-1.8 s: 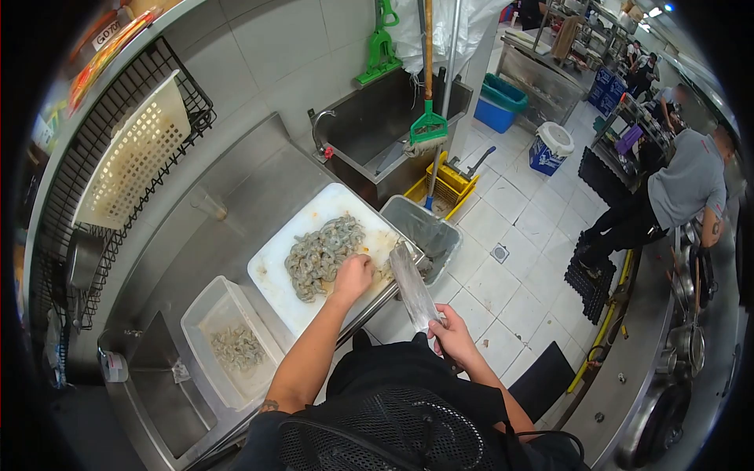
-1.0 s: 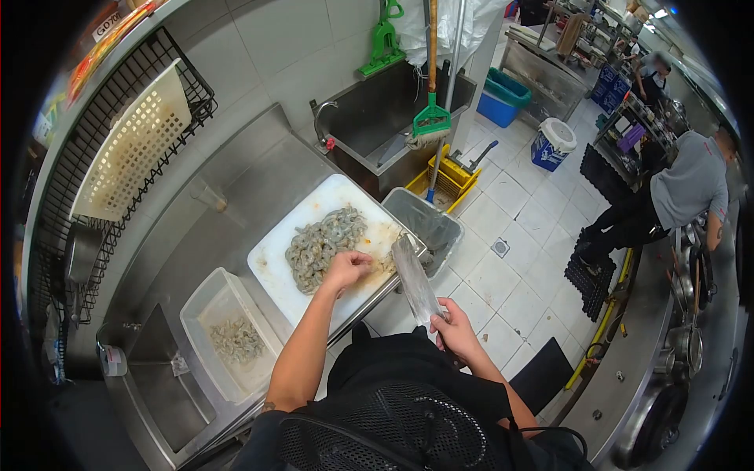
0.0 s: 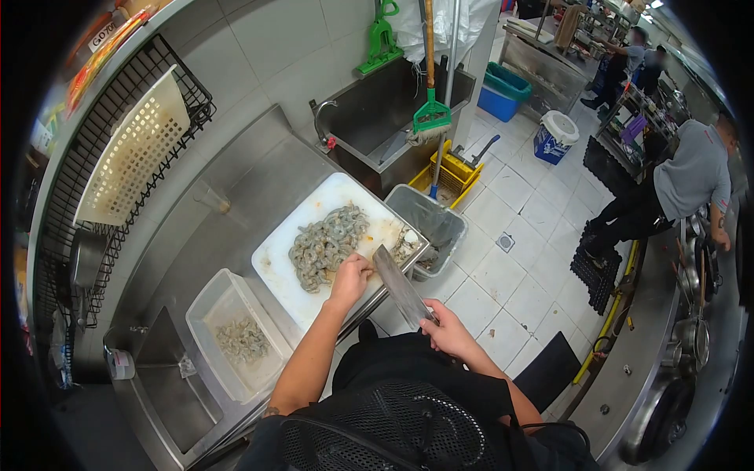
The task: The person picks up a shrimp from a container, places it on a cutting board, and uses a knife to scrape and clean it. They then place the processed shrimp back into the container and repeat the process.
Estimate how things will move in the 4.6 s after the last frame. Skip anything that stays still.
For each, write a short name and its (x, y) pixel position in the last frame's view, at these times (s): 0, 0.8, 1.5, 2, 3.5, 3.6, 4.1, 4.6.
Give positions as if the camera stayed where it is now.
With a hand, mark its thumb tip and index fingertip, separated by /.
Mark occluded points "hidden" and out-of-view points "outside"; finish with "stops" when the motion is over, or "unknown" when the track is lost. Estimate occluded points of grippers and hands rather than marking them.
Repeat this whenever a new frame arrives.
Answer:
steel cleaver: (406, 297) (405, 295) (419, 288) (459, 281) (398, 290) (398, 290) (405, 307) (418, 300)
left hand: (370, 273)/(371, 268) (385, 211)/(396, 198) (382, 220)/(383, 219) (375, 264)/(373, 255) (360, 267)/(362, 264) (360, 270)/(363, 266) (358, 273)/(361, 268) (364, 272)/(368, 267)
right hand: (421, 322)/(421, 304) (422, 321)/(421, 301) (433, 318)/(434, 299) (463, 316)/(468, 299) (412, 311)/(409, 281) (414, 313)/(411, 283) (427, 330)/(421, 300) (436, 331)/(433, 295)

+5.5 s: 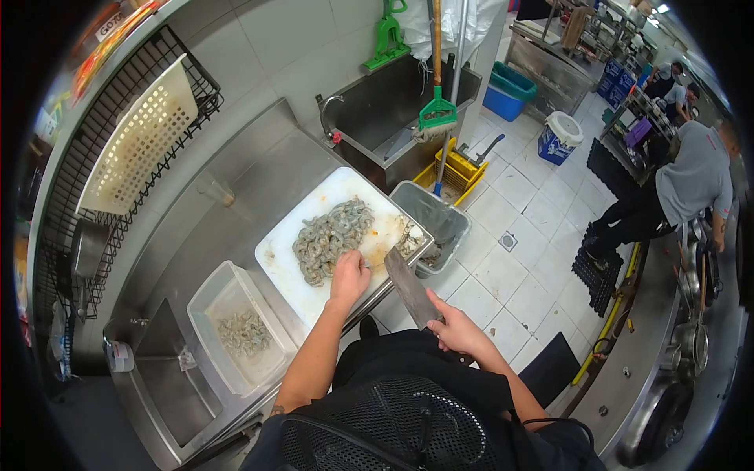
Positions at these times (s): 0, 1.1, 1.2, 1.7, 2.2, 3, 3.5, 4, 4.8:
raw gray shrimp: hidden hidden hidden hidden hidden (357, 264) (382, 254) stops
left hand: (361, 268)/(361, 264) (372, 263)/(371, 262) (372, 262)/(370, 261) (363, 267)/(362, 265) (275, 297)/(272, 288) (360, 265)/(361, 264) (379, 260)/(380, 253) (377, 254)/(379, 253) (373, 257)/(378, 253)
right hand: (429, 326)/(429, 291) (445, 322)/(444, 286) (438, 319)/(434, 283) (435, 316)/(427, 281) (433, 318)/(424, 281) (432, 320)/(428, 284) (434, 316)/(431, 280) (430, 310)/(428, 275) (432, 322)/(431, 292)

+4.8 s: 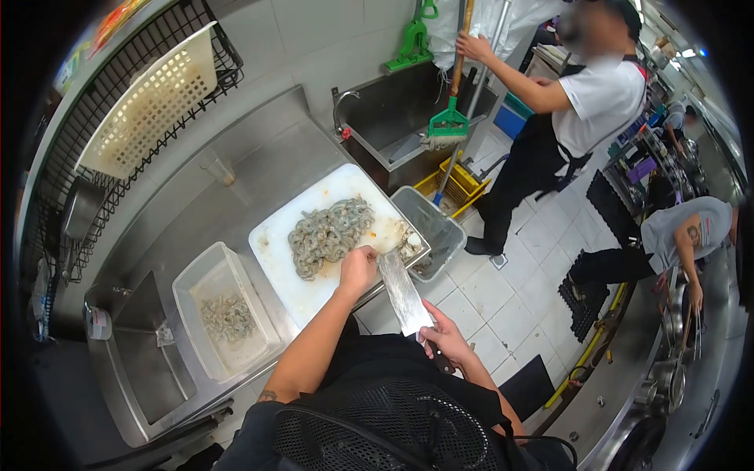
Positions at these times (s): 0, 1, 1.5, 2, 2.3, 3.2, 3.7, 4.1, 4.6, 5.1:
steel cleaver: (408, 301) (411, 299) (412, 302) (410, 300) (410, 296) (404, 305) (410, 303) (407, 299) (413, 289) (427, 301)
raw gray shrimp: (376, 257) (375, 258) (362, 264) (344, 266) (366, 271) (368, 271) (359, 275) (359, 275) hidden hidden
left hand: (369, 258)/(375, 255) (370, 263)/(374, 261) (361, 268)/(361, 264) (349, 266)/(346, 259) (367, 271)/(364, 265) (365, 272)/(369, 264) (358, 276)/(356, 276) (356, 276)/(355, 275) (232, 285)/(230, 280) (301, 277)/(300, 269)
right hand: (421, 331)/(424, 300) (422, 332)/(424, 297) (423, 333)/(427, 298) (423, 334)/(425, 299) (423, 329)/(427, 293) (417, 336)/(421, 299) (423, 335)/(425, 299) (424, 328)/(421, 294) (426, 314)/(429, 290) (445, 328)/(447, 304)

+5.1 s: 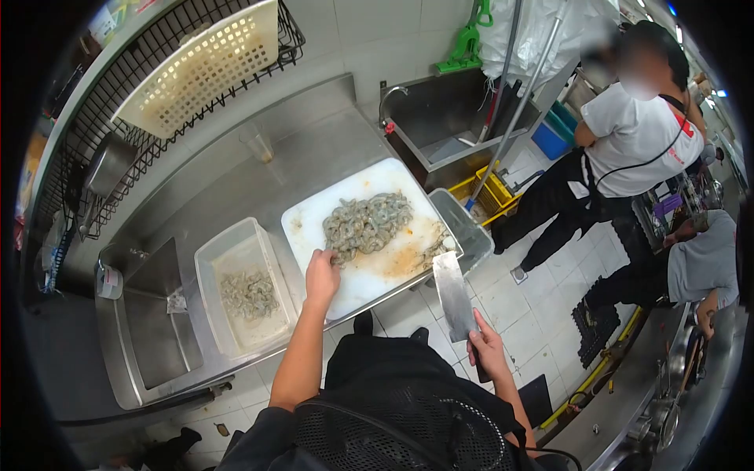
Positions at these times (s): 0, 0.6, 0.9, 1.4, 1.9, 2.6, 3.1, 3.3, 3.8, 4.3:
steel cleaver: (456, 305) (437, 294) (437, 299) (462, 303) (432, 301) (427, 303) (450, 315) (457, 303) (440, 307) (437, 305)
raw gray shrimp: (333, 257) (389, 249) (399, 256) (402, 259) (401, 259) (399, 262) (401, 259) (407, 258) stops
left hand: (333, 265)/(333, 256) (387, 262)/(389, 254) (397, 260)/(398, 258) (401, 264)/(403, 261) (399, 260)/(402, 259) (393, 264)/(398, 259) (394, 265)/(403, 257) (402, 264)/(409, 260) (403, 263)/(407, 261) (403, 267)/(404, 266)
right hand: (470, 334)/(474, 311) (448, 326)/(453, 298) (444, 329)/(451, 301) (470, 337)/(479, 310) (443, 329)/(448, 302) (438, 328)/(443, 303) (460, 341)/(463, 315) (465, 334)/(472, 306) (448, 337)/(455, 306) (446, 337)/(455, 305)

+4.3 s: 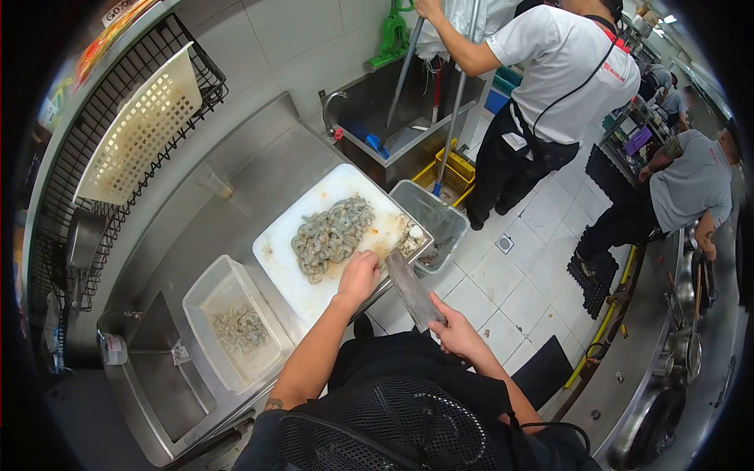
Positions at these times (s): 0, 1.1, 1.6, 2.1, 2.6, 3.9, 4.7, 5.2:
steel cleaver: (415, 297) (417, 284) (409, 290) (410, 288) (413, 280) (423, 283) (407, 289) (401, 285)
raw gray shrimp: (378, 263) (373, 257) (374, 261) (356, 258) (353, 264) hidden hidden hidden
raw gray shrimp: hidden hidden hidden hidden hidden (322, 266) (366, 261) (369, 261)
left hand: (373, 268)/(374, 266) (375, 262)/(375, 259) (374, 264)/(373, 262) (359, 262)/(357, 257) (357, 269)/(353, 259) (327, 273)/(323, 265) (369, 262)/(369, 259) (367, 262)/(369, 258)
right hand: (430, 326)/(432, 292) (431, 319)/(431, 279) (426, 325)/(423, 287) (430, 323)/(425, 285) (429, 318)/(429, 280) (440, 307)/(440, 316) (424, 314)/(424, 284) (418, 309)/(418, 279)

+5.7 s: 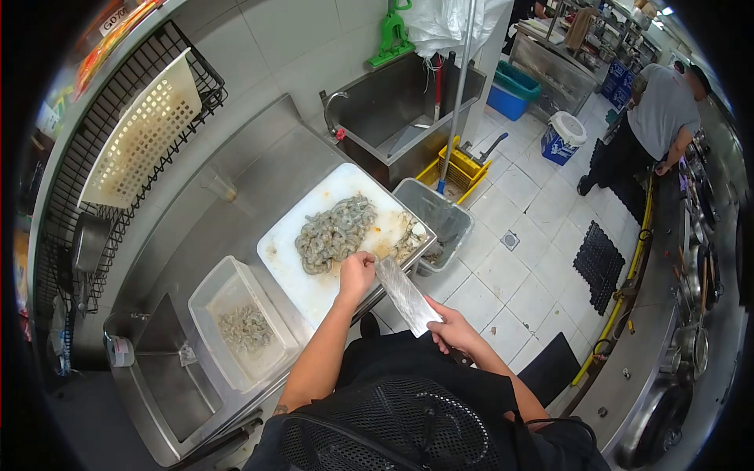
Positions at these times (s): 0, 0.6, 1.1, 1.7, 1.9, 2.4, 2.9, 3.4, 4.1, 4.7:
steel cleaver: (410, 303) (419, 295) (423, 290) (423, 295) (420, 295) (422, 296) (420, 292) (421, 290) (429, 300) (418, 284)
raw gray shrimp: hidden hidden hidden hidden hidden hidden hidden hidden (305, 245) (373, 253)
left hand: (369, 263)/(372, 258) (369, 265)/(371, 262) (374, 271)/(373, 268) (376, 259)/(375, 253) (378, 260)/(375, 255) (380, 261)/(378, 254) (380, 260)/(378, 254) (286, 270)/(285, 263) (313, 254)/(311, 243) (372, 257)/(377, 251)
right hand: (431, 327)/(426, 297) (438, 321)/(436, 290) (438, 321)/(440, 287) (439, 327)/(438, 291) (436, 328)/(435, 293) (437, 324)/(439, 291) (436, 317)/(435, 282) (439, 317)/(438, 283) (449, 320)/(447, 297) (435, 312)/(437, 281)

